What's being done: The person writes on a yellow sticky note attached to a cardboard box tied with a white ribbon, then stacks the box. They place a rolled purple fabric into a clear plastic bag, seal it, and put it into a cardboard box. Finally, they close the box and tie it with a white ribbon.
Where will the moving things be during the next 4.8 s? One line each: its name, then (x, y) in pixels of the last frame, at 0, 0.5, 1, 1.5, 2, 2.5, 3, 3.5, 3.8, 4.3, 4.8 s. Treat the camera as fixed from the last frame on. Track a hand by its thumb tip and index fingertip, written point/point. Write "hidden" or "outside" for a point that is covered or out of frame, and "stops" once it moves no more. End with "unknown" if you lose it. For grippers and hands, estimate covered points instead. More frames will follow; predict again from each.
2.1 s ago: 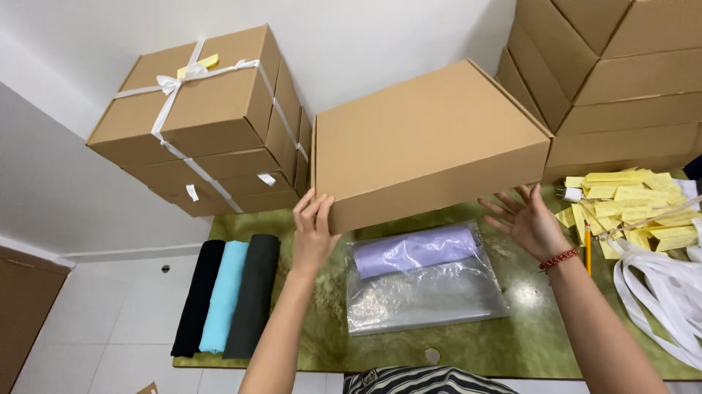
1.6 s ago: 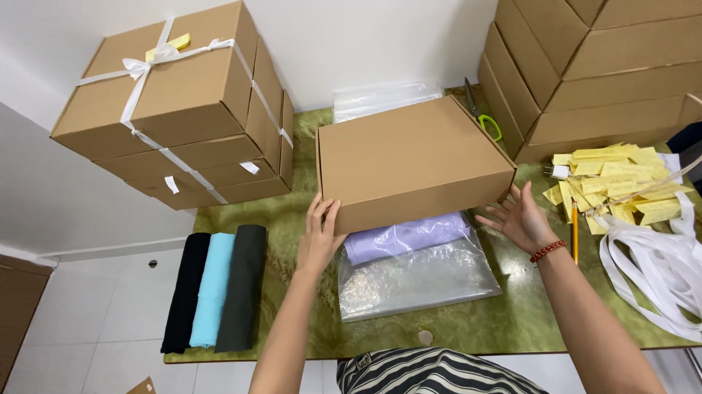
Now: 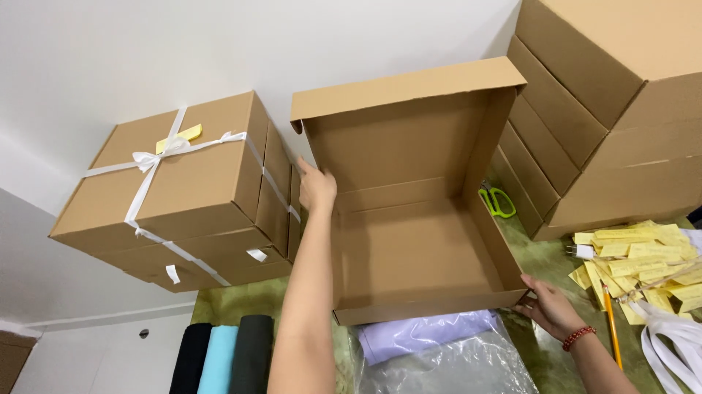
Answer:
brown cardboard mailer box: (415, 219) (409, 214) (415, 228) (415, 228) (415, 228) (415, 228) (415, 228) (415, 228) (415, 228) (409, 198) (410, 206)
clear plastic bag with rolled purple fabric: (439, 352) (439, 352) (439, 352) (444, 362) outside outside (479, 380) (424, 252) (420, 253) (417, 261) (417, 261)
left hand: (321, 170)/(298, 158) (326, 171)/(318, 165) (324, 329)/(329, 327) (377, 386)/(350, 362) outside/(369, 372) (417, 389)/(396, 372) (392, 385)/(381, 350) (353, 244)/(342, 239) (369, 245)/(352, 238) (361, 262)/(350, 239) (341, 297)/(334, 284)
right hand: (524, 278)/(513, 276) (525, 279)/(514, 278) (522, 314)/(514, 314) (505, 355)/(511, 352) outside (544, 373)/(554, 374) (555, 347)/(550, 333) (473, 220)/(480, 208) (455, 227)/(468, 215) (475, 182)/(474, 171) (471, 172)/(475, 162)

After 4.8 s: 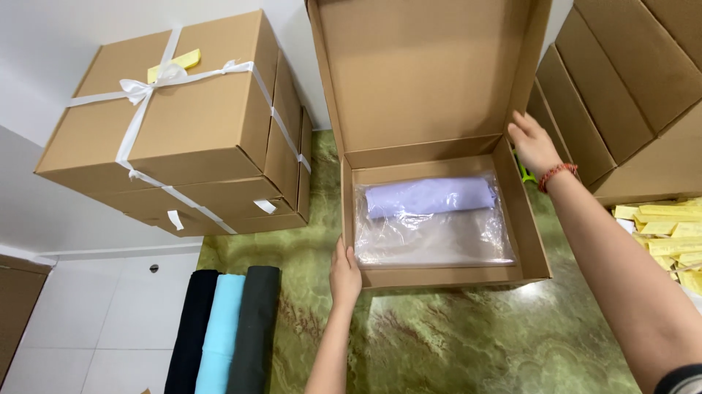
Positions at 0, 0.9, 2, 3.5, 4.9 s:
brown cardboard mailer box: (433, 159) (454, 200) (445, 224) (491, 227) (502, 288)
left hand: (350, 251)/(344, 236) (329, 249)/(327, 237) (351, 271)/(343, 261) (357, 221)/(315, 186) (340, 293)/(315, 240)
right hand: (510, 124)/(515, 113) (635, 193)/(615, 208) (550, 301)/(537, 273) (631, 211)/(643, 171) (669, 272)/(667, 242)

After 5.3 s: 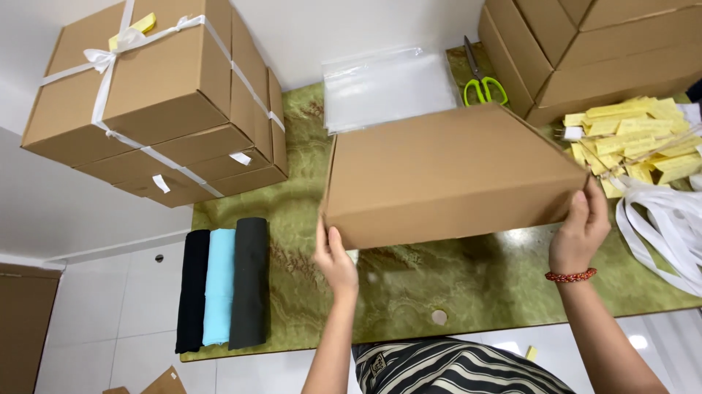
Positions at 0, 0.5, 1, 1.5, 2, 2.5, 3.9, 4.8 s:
brown cardboard mailer box: (450, 181) (436, 186) (429, 187) stops
long white ribbon: hidden hidden hidden (677, 209) (656, 262) (511, 198) (494, 242) outside
left hand: (333, 230)/(320, 212) (377, 242)/(358, 225) (451, 238)/(463, 222) (550, 240)/(569, 235) (587, 219)/(588, 215) (373, 152)/(380, 150) (434, 239)/(445, 233) outside
right hand: (581, 195)/(588, 175) (537, 231)/(553, 224) (621, 278)/(626, 264) (608, 255)/(601, 235) (606, 266)/(599, 260) (632, 234)/(618, 233) (566, 242)/(532, 238) outside

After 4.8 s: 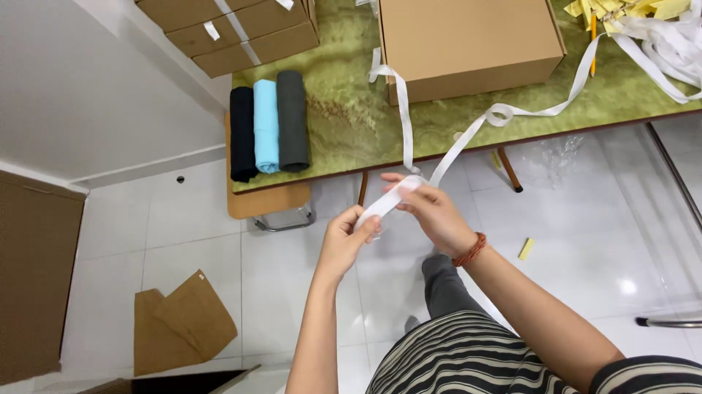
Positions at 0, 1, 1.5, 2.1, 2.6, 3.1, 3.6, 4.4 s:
long white ribbon: (400, 195) (238, 364) (268, 353) (323, 328) (376, 281) (445, 219) (409, 261) (504, 156)
left hand: (381, 217)/(377, 228) outside (254, 371)/(261, 379) (305, 365)/(308, 350) (339, 315)/(338, 328) (353, 255)/(359, 257) (410, 262)/(414, 265) (428, 176)/(420, 189)
right hand: (399, 191)/(395, 205) (340, 281)/(340, 277) (278, 331)/(296, 347) (336, 309)/(330, 298) (414, 258)/(411, 255) (529, 201)/(531, 170) (404, 216)/(394, 251) (579, 132)/(586, 140)

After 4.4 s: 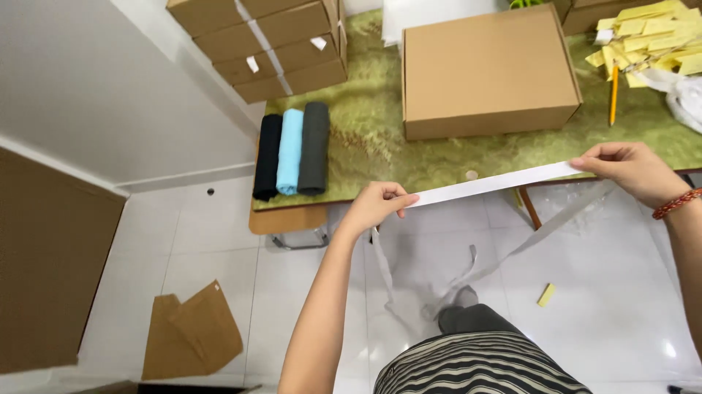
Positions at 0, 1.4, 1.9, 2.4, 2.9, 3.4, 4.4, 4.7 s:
brown cardboard mailer box: (486, 71) (486, 71) (480, 75) (473, 84) (465, 29) (452, 11) (451, 20) (453, 25)
long white ribbon: (494, 183) (484, 67) (478, 71) (468, 71) (550, 68) (519, 72) (506, 65) (504, 77)
left hand: (417, 198)/(409, 209) (398, 75)/(398, 81) (398, 78)/(401, 85) (383, 85)/(387, 93) (361, 74)/(362, 70) (362, 67)/(364, 75) (369, 84)/(370, 91) (371, 97)/(371, 101)
right hand: (573, 164)/(580, 172) (571, 55)/(573, 66) (560, 66)/(558, 77) (550, 72)/(544, 74) (555, 31)/(550, 31) (523, 30)/(520, 37) (509, 52)/(505, 52) (510, 67)/(509, 70)

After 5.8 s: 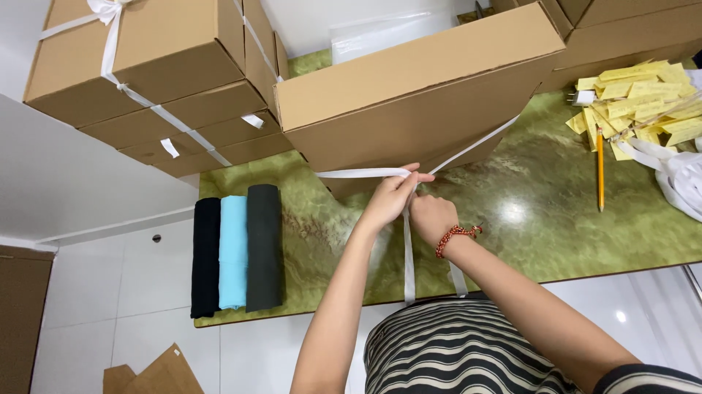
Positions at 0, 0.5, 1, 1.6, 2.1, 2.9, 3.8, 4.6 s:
brown cardboard mailer box: (417, 101) (415, 101) (415, 100) (418, 101) (427, 101) (443, 94) stops
long white ribbon: (417, 178) (419, 181) (419, 188) (419, 175) (424, 177) (430, 172) (427, 167) (443, 162)
left hand: (417, 174)/(431, 173) (426, 170)/(437, 177) (418, 193)/(427, 185) (403, 184)/(406, 173) (397, 206)/(409, 195) outside (430, 150)/(428, 151) (477, 75)/(437, 47)
right hand: (416, 208)/(417, 209) (439, 195)/(440, 184) (392, 185)/(396, 185) (435, 174)/(434, 185) (429, 176)/(432, 181) (430, 177)/(449, 186) (431, 169)/(440, 178) (435, 167)/(438, 176)

